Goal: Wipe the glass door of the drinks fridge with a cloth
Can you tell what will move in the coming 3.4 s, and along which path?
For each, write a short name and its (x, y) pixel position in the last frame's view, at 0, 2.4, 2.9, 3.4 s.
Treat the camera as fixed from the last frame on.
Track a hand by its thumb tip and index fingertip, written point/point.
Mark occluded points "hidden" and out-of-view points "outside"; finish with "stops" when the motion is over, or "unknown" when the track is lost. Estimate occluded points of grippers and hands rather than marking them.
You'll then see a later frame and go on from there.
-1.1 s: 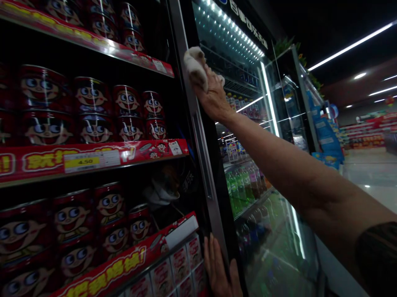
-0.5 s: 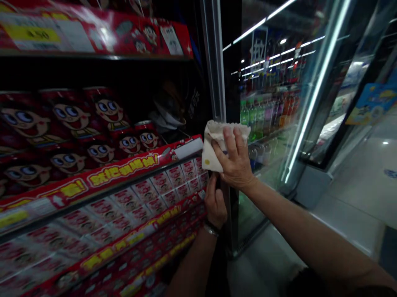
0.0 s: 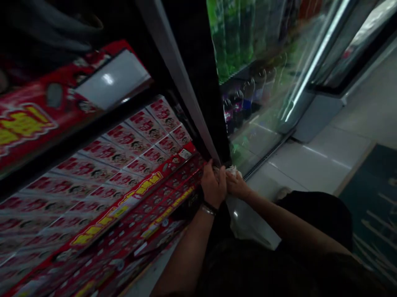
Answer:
white polka-dot cloth: (232, 173) (321, 186) (269, 194) (231, 200)
glass door of the drinks fridge: (264, 66) outside outside outside
left hand: (223, 168)/(214, 160) (219, 193)/(230, 194) unknown
right hand: (227, 186)/(218, 181) (314, 189)/(312, 183) unknown

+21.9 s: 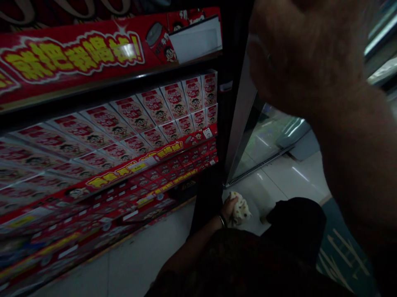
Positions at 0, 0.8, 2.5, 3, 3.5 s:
white polka-dot cloth: (239, 208) (246, 201) hidden hidden hidden
glass door of the drinks fridge: (273, 132) (308, 80) (308, 80) outside outside
right hand: (270, 71)/(261, 50) (259, 195)/(257, 193) unknown

